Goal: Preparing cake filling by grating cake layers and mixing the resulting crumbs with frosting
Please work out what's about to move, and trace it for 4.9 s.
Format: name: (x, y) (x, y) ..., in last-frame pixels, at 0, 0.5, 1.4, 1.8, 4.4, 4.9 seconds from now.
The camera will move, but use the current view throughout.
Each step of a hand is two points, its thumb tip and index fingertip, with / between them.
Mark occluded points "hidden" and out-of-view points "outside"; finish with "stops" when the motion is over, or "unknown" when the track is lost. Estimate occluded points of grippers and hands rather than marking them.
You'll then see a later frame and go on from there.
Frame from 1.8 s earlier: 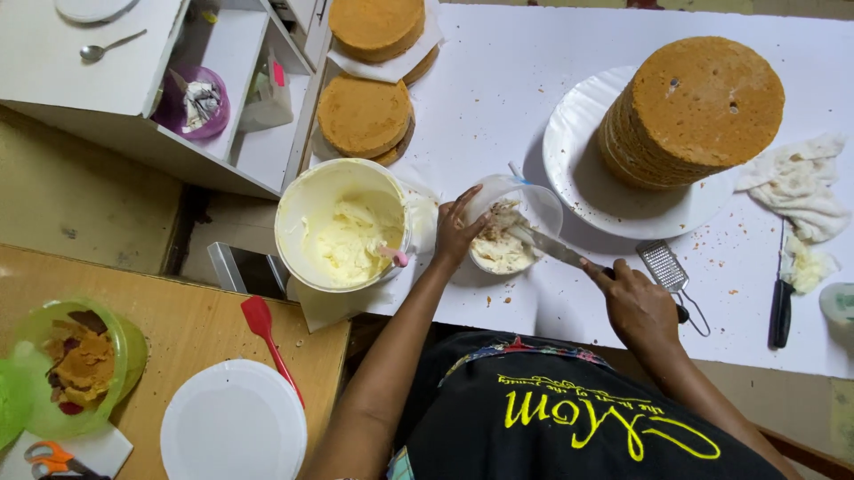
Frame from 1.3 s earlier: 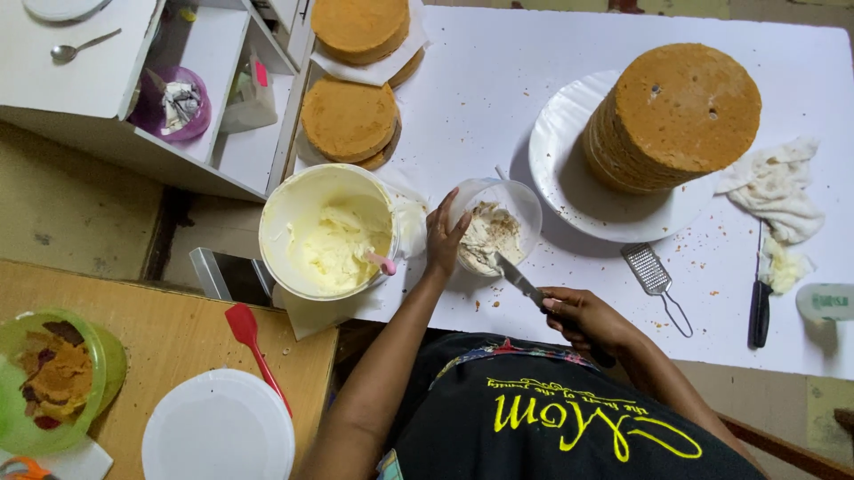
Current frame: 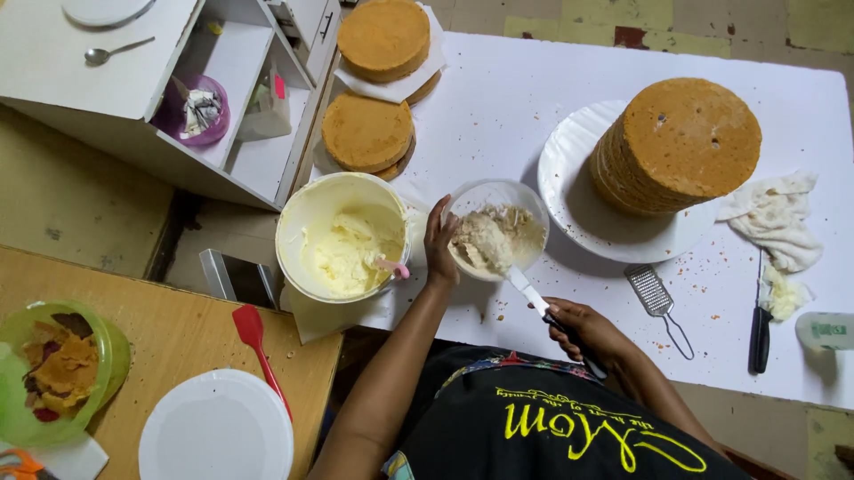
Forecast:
clear plastic tub of crumb frosting: (496, 229) (510, 233) (511, 237) (511, 235) (193, 440) (194, 434)
black-handled icing spatula: (540, 305) (556, 285) (549, 315) (549, 304) hidden hidden
left hand: (455, 211)/(446, 193) (471, 216)/(458, 193) (486, 231)/(469, 206) (487, 226)/(471, 195) (189, 466)/(184, 431) (179, 466)/(189, 425)
right hand: (553, 310)/(536, 304) (575, 322)/(567, 299) (558, 318)/(541, 306) (578, 323)/(560, 300) unknown

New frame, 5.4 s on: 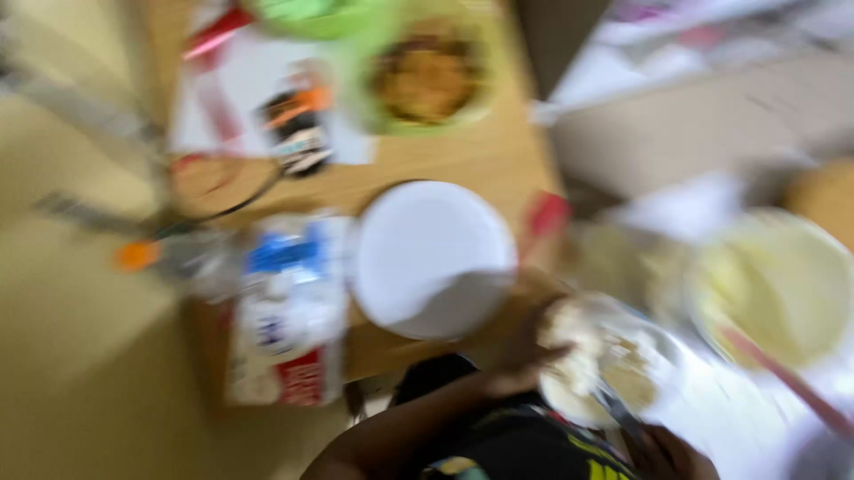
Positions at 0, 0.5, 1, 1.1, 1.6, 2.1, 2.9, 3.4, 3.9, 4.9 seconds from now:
clear plastic tub of crumb frosting: (607, 363) outside outside outside outside outside outside outside outside outside
black-handled icing spatula: (627, 420) outside outside outside outside outside outside outside outside outside
left hand: (570, 346)/(565, 308) (701, 456)/(681, 399) outside outside outside outside outside outside outside outside
right hand: (639, 443)/(636, 438) outside outside outside outside outside outside outside outside outside

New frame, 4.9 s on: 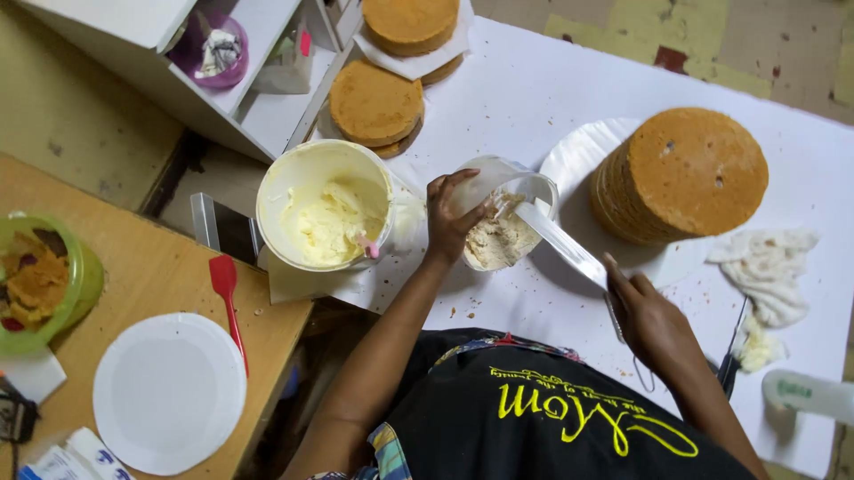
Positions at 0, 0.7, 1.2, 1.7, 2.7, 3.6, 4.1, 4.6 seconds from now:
clear plastic tub of crumb frosting: (503, 213) (522, 208) (515, 217) (514, 216) (475, 201) (510, 217) (508, 229) (509, 230)
black-handled icing spatula: (596, 272) (552, 263) (526, 284) (551, 267) (594, 310) (551, 274) (550, 274) (585, 263)
left hand: (493, 205)/(475, 174) (470, 204)/(461, 177) (471, 196)/(465, 163) (477, 200)/(471, 164) (439, 195)/(426, 174) (497, 208)/(482, 179) (481, 213)/(466, 186) (493, 237)/(481, 198)
right hand: (615, 300)/(607, 259) (551, 273)/(544, 266) (558, 302)/(543, 283) (574, 280)/(553, 265) (604, 318)/(587, 302) (573, 297)/(546, 277) (562, 300)/(549, 276) (595, 288)/(580, 270)

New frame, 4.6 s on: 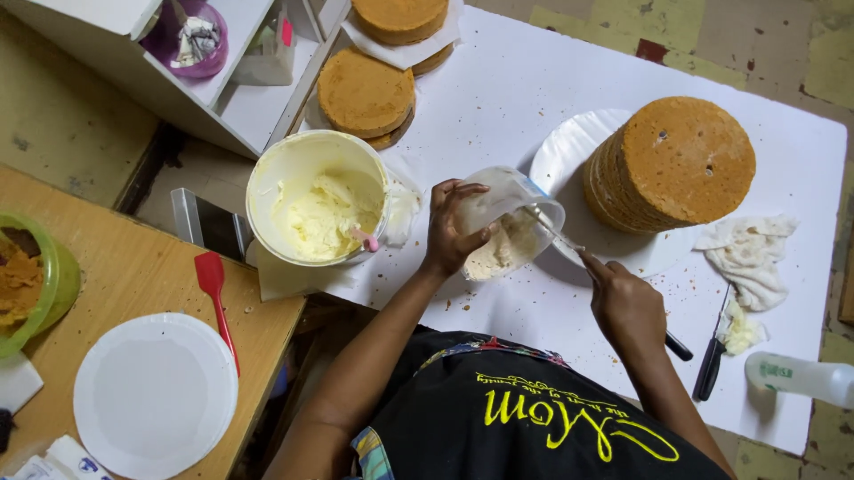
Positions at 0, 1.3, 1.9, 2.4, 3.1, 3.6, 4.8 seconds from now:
clear plastic tub of crumb frosting: (507, 223) (502, 199) (510, 206) (507, 201) (516, 194) (496, 184) (500, 219)
black-handled icing spatula: (580, 255) (550, 274) (551, 268) (533, 306) (548, 258) (567, 275) (549, 304)
left hand: (492, 229)/(479, 191) (455, 173)/(447, 149) (490, 203)/(477, 159) (476, 190)/(459, 161) (477, 180)/(459, 154) (476, 186)/(456, 149) (458, 196)/(449, 181)
right hand: (591, 279)/(576, 262) (569, 302)/(556, 272) (576, 298)/(550, 278) (541, 312)/(522, 293) (551, 288)/(552, 258) (595, 308)/(575, 282) (563, 312)/(548, 301)

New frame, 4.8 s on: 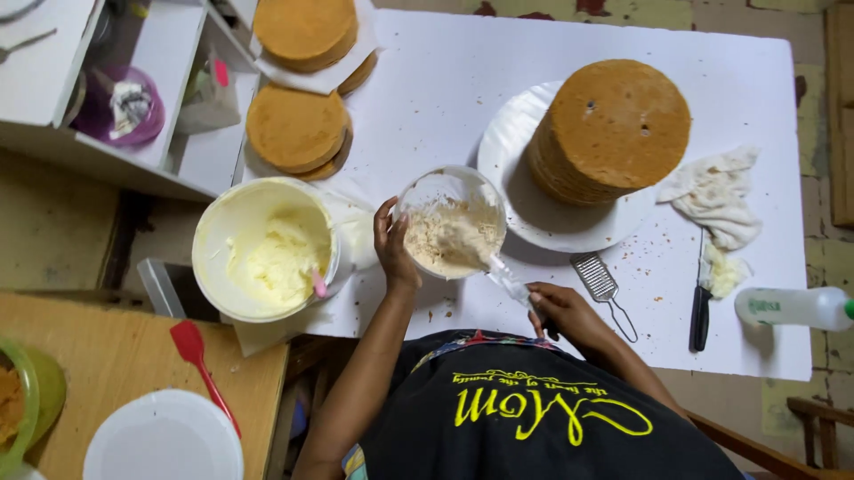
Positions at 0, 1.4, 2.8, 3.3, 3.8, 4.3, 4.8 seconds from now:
clear plastic tub of crumb frosting: (451, 221) (416, 210) stops
black-handled icing spatula: (520, 292) (708, 286) (536, 156) (546, 123) (545, 179) (539, 180) (608, 92)
white round cake board: (566, 168) (558, 197) (565, 202) stops
left hand: (401, 212)/(390, 197) (542, 264)/(540, 265) (692, 207)/(648, 147) (650, 220)/(626, 155) (669, 242)/(674, 181) (669, 239)/(664, 170) (671, 250)/(667, 190)
right hand: (535, 298)/(520, 289) (724, 312)/(708, 303) (561, 135)/(531, 145) (558, 108)/(542, 121) (575, 160)/(535, 176) (555, 170)/(537, 178) (642, 84)/(601, 89)

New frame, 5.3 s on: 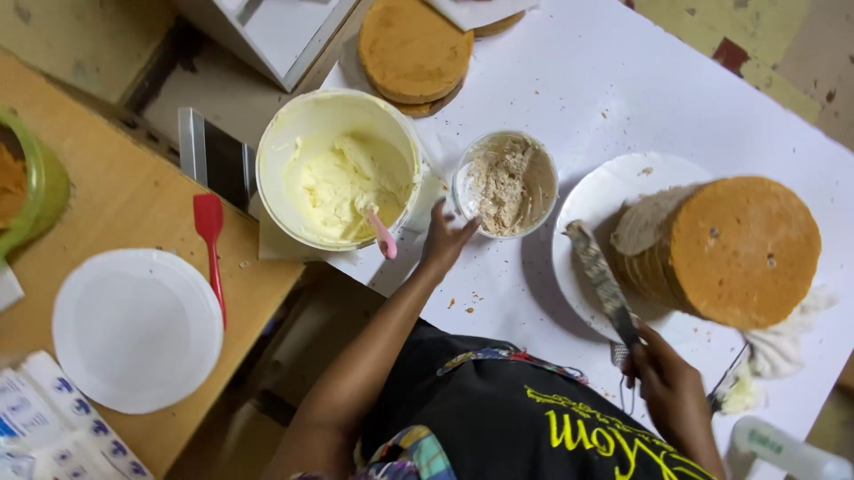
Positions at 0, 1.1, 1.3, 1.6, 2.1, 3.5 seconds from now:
clear plastic tub of crumb frosting: (504, 184) (574, 229) (594, 225) (620, 213) (560, 183) (578, 208)
black-handled icing spatula: (622, 320) (579, 304) (628, 291) (565, 294) (595, 328) (565, 316)
left hand: (478, 218)/(448, 202) (545, 245)/(559, 180) (560, 248)/(577, 182) (593, 250)/(599, 178) (533, 186)/(507, 126) (563, 223)/(554, 171)
right hand: (643, 356)/(634, 327) (609, 344)/(587, 315) (646, 340)/(626, 301) (573, 331)/(566, 298) (605, 346)/(599, 319) (568, 332)/(558, 308)

